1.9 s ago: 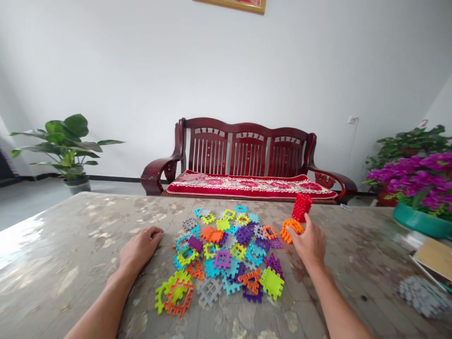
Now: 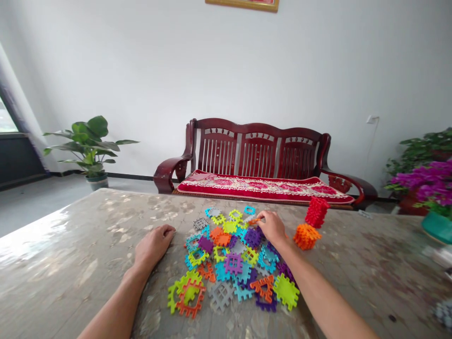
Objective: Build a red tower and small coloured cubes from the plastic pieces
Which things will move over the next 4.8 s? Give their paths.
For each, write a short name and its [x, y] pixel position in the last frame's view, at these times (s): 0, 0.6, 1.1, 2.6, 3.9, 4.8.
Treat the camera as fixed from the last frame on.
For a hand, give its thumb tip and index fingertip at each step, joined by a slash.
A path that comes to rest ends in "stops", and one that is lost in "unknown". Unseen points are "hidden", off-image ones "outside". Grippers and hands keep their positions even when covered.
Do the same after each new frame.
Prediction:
orange square frame piece: [254, 221] [267, 231] [272, 225] [310, 229] stops
right hand: [261, 221]/[258, 220] [269, 236]/[270, 224] [275, 231]/[278, 218] [310, 233]/[321, 224] [247, 232]/[239, 221] [258, 238]/[251, 237]

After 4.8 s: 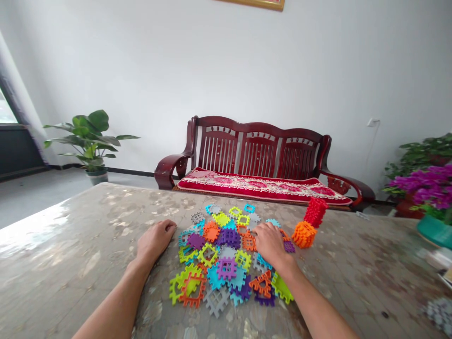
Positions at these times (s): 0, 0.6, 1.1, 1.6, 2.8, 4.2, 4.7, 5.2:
orange square frame piece: [282, 234] [282, 234] [282, 234] [282, 234] [282, 234] [282, 234] [282, 234] [274, 228]
purple grid square piece: [227, 268] [227, 268] [227, 268] [229, 269] hidden [237, 239] stops
lime green solid square piece: [282, 287] [282, 287] [282, 287] hidden [300, 287] [284, 291] stops
right hand: [258, 236]/[250, 234] [228, 242]/[223, 238] [245, 223]/[242, 227] [237, 255]/[236, 234] [250, 253]/[247, 241] [268, 239]/[264, 231] [268, 242]/[261, 237] [278, 238]/[272, 231]

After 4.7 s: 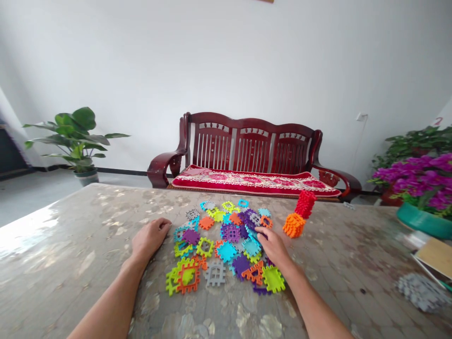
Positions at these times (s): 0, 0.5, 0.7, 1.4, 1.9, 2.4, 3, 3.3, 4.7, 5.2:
orange square frame piece: [266, 222] [265, 220] [263, 223] [270, 213] [298, 217] [281, 216] [272, 238] stops
stack of orange pieces: [294, 226] [294, 226] [294, 226] [294, 226] [294, 226] [294, 226] [293, 225] [294, 225] [315, 219] [314, 219]
right hand: [260, 234]/[254, 229] [270, 230]/[265, 223] [268, 230]/[265, 227] [274, 222]/[278, 211] [302, 220]/[306, 212] [286, 222]/[290, 212] [289, 232]/[313, 218] [291, 231]/[310, 218] [310, 224]/[323, 220] [310, 224]/[325, 220]

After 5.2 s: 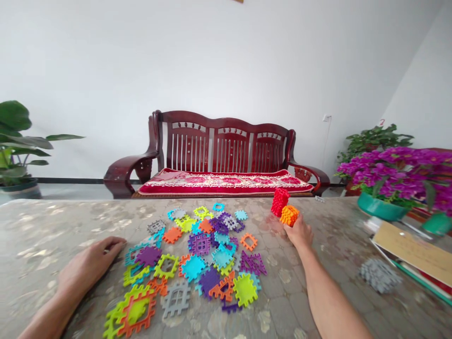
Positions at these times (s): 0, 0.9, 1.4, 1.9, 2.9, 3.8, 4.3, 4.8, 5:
small purple square piece: hidden hidden hidden hidden [216, 220] [257, 229] stops
left hand: [120, 242]/[123, 244] [121, 244]/[127, 239] [140, 244]/[143, 236] [139, 242]/[143, 238] stops
right hand: [285, 223]/[299, 216] [278, 235]/[284, 225] [253, 233]/[250, 223] [231, 236]/[222, 231] [225, 235]/[218, 225] [262, 221]/[265, 216] [251, 226]/[252, 219] [240, 231]/[243, 225] [241, 230]/[241, 226]

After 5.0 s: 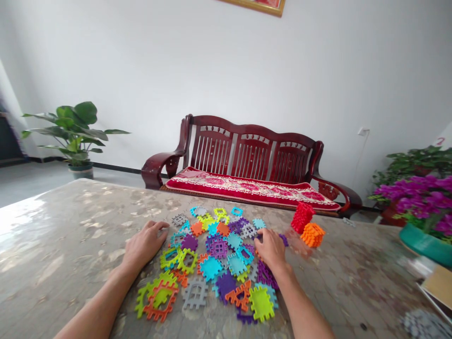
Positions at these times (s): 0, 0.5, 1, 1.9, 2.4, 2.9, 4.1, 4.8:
small purple frame piece: [258, 237] [266, 235] [281, 236] [280, 235] [280, 235] [280, 235] [280, 235] hidden
small purple square piece: hidden hidden [243, 224] [243, 224] [243, 224] [243, 223] [266, 240] [280, 232]
right hand: [259, 239]/[258, 234] [265, 237]/[267, 223] [284, 238]/[290, 232] [280, 239]/[288, 229] [255, 231]/[253, 224] [245, 227]/[246, 216] [270, 247]/[266, 232] [280, 235]/[290, 226]

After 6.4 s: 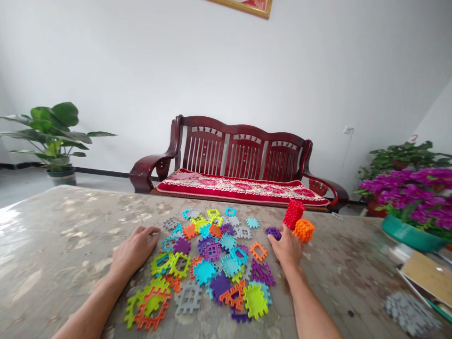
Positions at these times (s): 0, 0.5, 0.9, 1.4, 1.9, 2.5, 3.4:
small purple square piece: [227, 229] [227, 229] [227, 229] [226, 227] [253, 222] [258, 241] [273, 231]
right hand: [272, 234]/[283, 225] [261, 234]/[261, 225] [233, 234]/[231, 225] [226, 231]/[230, 220] [251, 225]/[248, 218] [260, 248]/[255, 233] [272, 235]/[281, 225]

